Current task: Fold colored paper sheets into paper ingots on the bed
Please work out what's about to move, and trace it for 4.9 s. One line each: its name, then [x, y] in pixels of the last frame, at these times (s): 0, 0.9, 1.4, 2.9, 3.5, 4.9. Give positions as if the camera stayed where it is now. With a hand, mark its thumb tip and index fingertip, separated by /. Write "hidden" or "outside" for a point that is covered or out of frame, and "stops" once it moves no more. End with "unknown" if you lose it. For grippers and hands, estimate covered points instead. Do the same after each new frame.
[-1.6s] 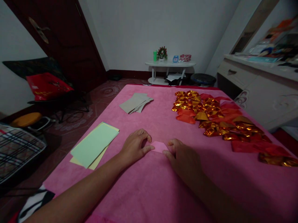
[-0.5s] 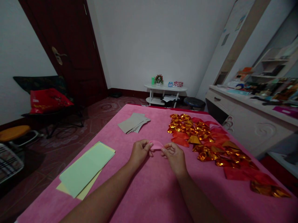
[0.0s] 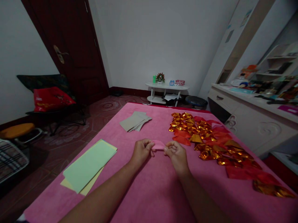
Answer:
folded pink paper: [159, 146] [159, 153] [161, 147] [161, 149] stops
left hand: [156, 142]/[155, 149] [157, 146]/[155, 153] [157, 144]/[156, 137] [159, 150]/[161, 140] [155, 150]/[159, 140] [155, 147]/[150, 151]
right hand: [164, 147]/[166, 146] [161, 149]/[162, 153] [166, 146]/[165, 152] [165, 146]/[166, 152] [162, 147]/[163, 153] [166, 148]/[165, 152]

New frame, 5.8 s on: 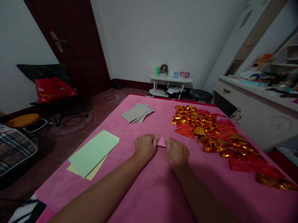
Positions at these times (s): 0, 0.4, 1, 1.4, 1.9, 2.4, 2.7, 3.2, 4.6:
folded pink paper: [162, 142] [161, 142] [164, 138] [183, 137] [186, 137] [189, 138] stops
light green paper sheet: [95, 152] [95, 152] [95, 152] [95, 152] [95, 152] [95, 152] [94, 146] [91, 145] [158, 146]
left hand: [158, 137]/[153, 142] [158, 136]/[154, 143] [158, 134]/[155, 142] [158, 134]/[154, 143] [158, 144]/[157, 147] [109, 160]/[106, 142] [105, 156]/[104, 151] [98, 151]/[99, 155] [150, 149]/[155, 149]
right hand: [168, 139]/[169, 145] [168, 139]/[168, 145] [172, 138]/[171, 144] [192, 136]/[190, 135] [179, 139]/[174, 134] [170, 142]/[166, 140] [170, 142]/[166, 142] [169, 143]/[165, 143] [166, 147]/[161, 148]

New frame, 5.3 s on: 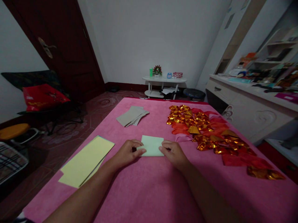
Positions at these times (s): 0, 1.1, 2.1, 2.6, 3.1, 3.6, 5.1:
left hand: [147, 151]/[142, 157] [144, 140]/[144, 144] [143, 139]/[143, 143] [142, 139]/[142, 143] [143, 140]/[142, 144] [143, 140]/[141, 143] [143, 147]/[147, 145]
right hand: [160, 148]/[166, 156] [160, 141]/[163, 141] [163, 138]/[166, 142] [163, 138]/[166, 142] [163, 138]/[166, 141] [163, 138]/[166, 142] [162, 145]/[162, 145]

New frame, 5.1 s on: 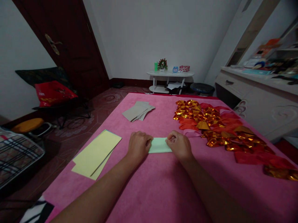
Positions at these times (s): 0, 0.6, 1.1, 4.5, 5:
light green paper sheet: [160, 145] [161, 145] [165, 145] [163, 128] [156, 135]
left hand: [150, 141]/[153, 140] [161, 148]/[159, 143] [158, 145]/[156, 139] [151, 129]/[148, 141] [156, 132]/[152, 133]
right hand: [169, 140]/[169, 140] [166, 138]/[162, 134] [142, 154]/[148, 131] unknown

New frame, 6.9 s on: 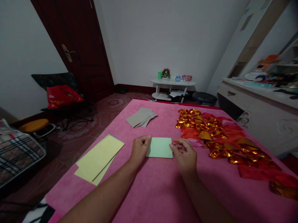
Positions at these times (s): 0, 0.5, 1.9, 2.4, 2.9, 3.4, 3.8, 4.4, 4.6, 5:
light green paper sheet: [160, 147] [159, 147] [163, 169] [162, 163] [162, 163] [162, 162] [162, 163] [162, 163] [162, 163] [161, 135]
left hand: [151, 137]/[146, 146] [150, 137]/[145, 146] [158, 206]/[164, 170] [157, 193]/[160, 176] [154, 170]/[152, 177] [152, 170]/[149, 176] [152, 170]/[149, 176] [152, 172]/[150, 155] [153, 173]/[149, 151] [157, 137]/[150, 128]
right hand: [171, 144]/[173, 142] [170, 144]/[172, 143] [184, 181]/[175, 181] [179, 178]/[174, 175] [176, 175]/[179, 180] [176, 172]/[179, 178] [176, 172]/[179, 178] [176, 172]/[177, 168] [175, 172]/[180, 174] [170, 139]/[174, 141]

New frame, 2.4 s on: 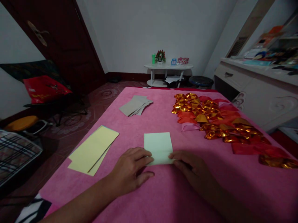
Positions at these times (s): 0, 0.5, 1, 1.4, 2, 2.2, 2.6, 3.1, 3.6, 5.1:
light green paper sheet: [158, 149] [158, 149] [158, 148] [158, 148] [158, 149] [159, 148] [156, 121] [159, 120] [159, 121] [164, 120]
left hand: [153, 177]/[157, 161] [150, 156]/[149, 163] [148, 156]/[146, 162] [148, 156]/[146, 162] [148, 158]/[145, 142] [149, 159]/[145, 138] [152, 124]/[145, 115] [158, 123]/[155, 120] [159, 124]/[155, 120] [155, 124]/[150, 114]
right hand: [176, 161]/[170, 159] [172, 159]/[176, 163] [172, 155]/[176, 160] [173, 155]/[175, 161] [172, 156]/[173, 152] [172, 156]/[176, 157] [166, 124]/[170, 127] [162, 125]/[164, 121] [165, 124]/[170, 120] [173, 123]/[173, 125]

